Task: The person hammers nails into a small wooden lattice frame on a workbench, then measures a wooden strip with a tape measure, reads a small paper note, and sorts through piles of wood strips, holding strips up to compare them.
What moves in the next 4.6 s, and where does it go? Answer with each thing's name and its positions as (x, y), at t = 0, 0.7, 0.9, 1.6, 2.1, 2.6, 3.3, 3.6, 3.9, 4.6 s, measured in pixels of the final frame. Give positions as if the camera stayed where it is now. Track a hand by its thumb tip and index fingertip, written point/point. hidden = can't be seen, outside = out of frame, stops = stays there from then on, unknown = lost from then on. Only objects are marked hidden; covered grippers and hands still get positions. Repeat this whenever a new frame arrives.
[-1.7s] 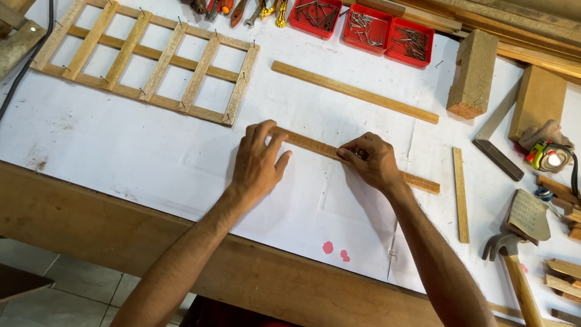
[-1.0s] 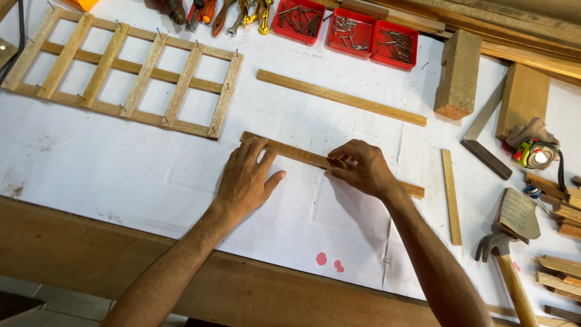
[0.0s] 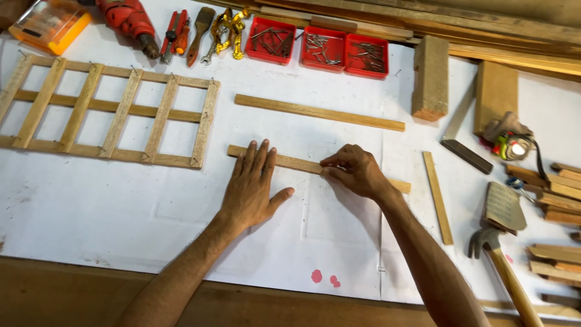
long wooden strip: (319, 168) (390, 166) (413, 177) stops
long wooden strip: (320, 113) (320, 113) (320, 113) (317, 111) (322, 112) (198, 129) (121, 185) (127, 185) (135, 195) (135, 195)
left hand: (293, 192)/(271, 150) (379, 149)/(380, 125) (408, 165)/(414, 141) (352, 132)/(356, 116) (299, 110)/(304, 104) (181, 148)/(186, 135) (90, 197)/(94, 190) (97, 194)/(99, 185) (104, 194)/(93, 171) (315, 159)/(318, 140)
right hand: (326, 172)/(326, 164) (393, 179)/(402, 169) (415, 181)/(425, 175) (377, 146)/(387, 132) (362, 126)/(357, 118) (275, 161)/(262, 143) (157, 200)/(150, 192) (163, 199)/(156, 190) (178, 191)/(169, 172) (366, 185)/(366, 165)

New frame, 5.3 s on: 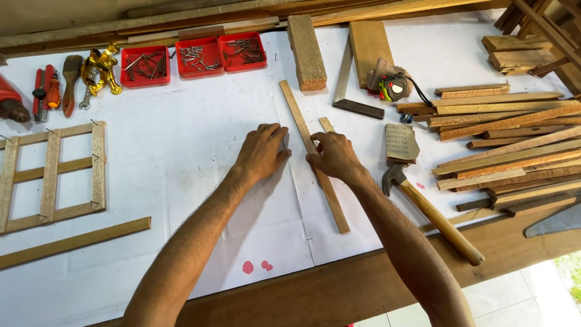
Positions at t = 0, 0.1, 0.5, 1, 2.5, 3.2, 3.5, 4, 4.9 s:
long wooden strip: (313, 154) (307, 152) (294, 137) (292, 133) (275, 130) (300, 166) (300, 157) (295, 141) (287, 139)
short wooden strip: (328, 128) (328, 128) (328, 128) (328, 128) (328, 128) (328, 128) (328, 128) (328, 128) (343, 160)
left hand: (289, 153)/(284, 128) (290, 152)/(284, 126) (285, 136)/(281, 118) (285, 134)/(280, 110) (274, 134)/(262, 91) (297, 175)/(289, 140) (296, 171)/(285, 134) (290, 149)/(281, 115) (318, 150)/(319, 125)
right hand: (309, 158)/(313, 140) (303, 155)/(307, 137) (288, 138)/(295, 121) (285, 127)/(295, 117) (279, 134)/(280, 116) (298, 152)/(301, 139) (296, 145)/(301, 136) (291, 122)/(297, 118) (342, 170)/(352, 157)

